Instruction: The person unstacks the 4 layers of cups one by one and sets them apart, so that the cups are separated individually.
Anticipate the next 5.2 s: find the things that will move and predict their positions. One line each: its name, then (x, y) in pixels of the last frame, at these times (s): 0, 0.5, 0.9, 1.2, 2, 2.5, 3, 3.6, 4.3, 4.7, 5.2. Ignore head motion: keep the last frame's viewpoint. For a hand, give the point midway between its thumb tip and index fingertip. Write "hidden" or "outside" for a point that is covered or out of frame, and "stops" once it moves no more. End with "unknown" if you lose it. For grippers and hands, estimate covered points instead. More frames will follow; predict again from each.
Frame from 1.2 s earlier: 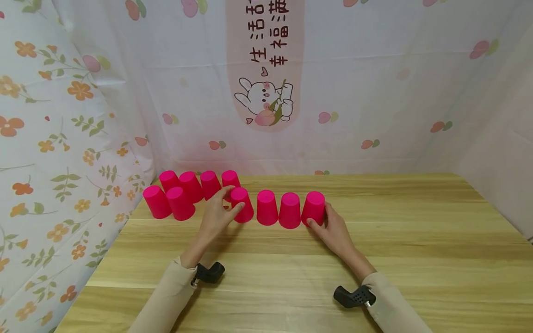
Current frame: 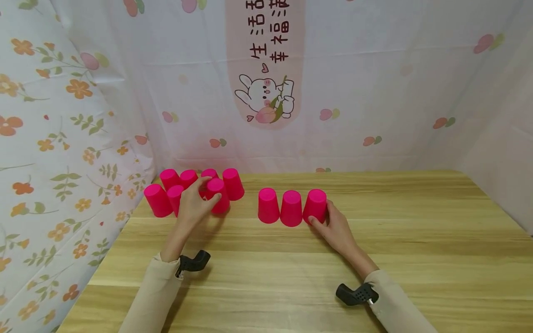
pink plastic cup: (218, 196) (214, 197) (210, 198) (207, 200) (205, 201) stops
left hand: (217, 187) (213, 188) (209, 190) (206, 191) (205, 187) (222, 188) (250, 203) (259, 205) (269, 202) (271, 201) (267, 198)

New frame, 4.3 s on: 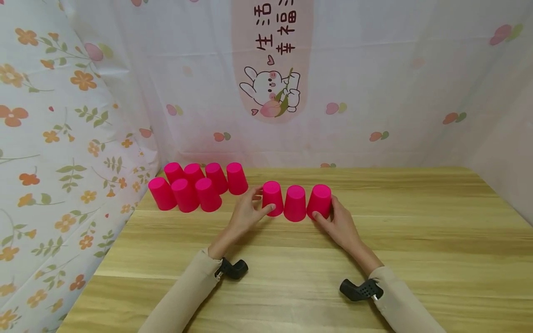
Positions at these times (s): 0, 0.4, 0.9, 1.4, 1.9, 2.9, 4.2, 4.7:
pink plastic cup: (272, 198) (272, 198) (268, 196) (256, 193) (246, 195) (232, 195) stops
left hand: (273, 197) (275, 196) (271, 193) (257, 189) (248, 191) (233, 193) (240, 212) (275, 198)

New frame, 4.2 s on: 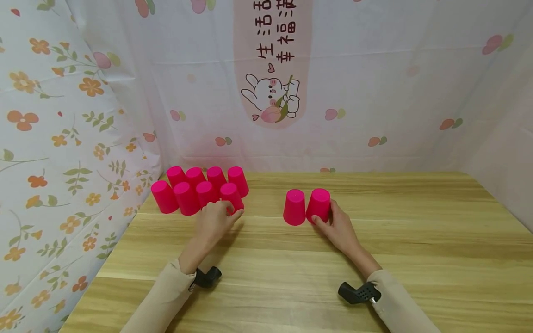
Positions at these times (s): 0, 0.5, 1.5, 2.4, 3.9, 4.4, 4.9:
pink plastic cup: (295, 207) (295, 207) (294, 207) (274, 193) (261, 182) (260, 181) (257, 179)
left hand: (240, 215) (275, 201) (300, 198) (279, 184) (263, 176) (260, 176) (258, 174)

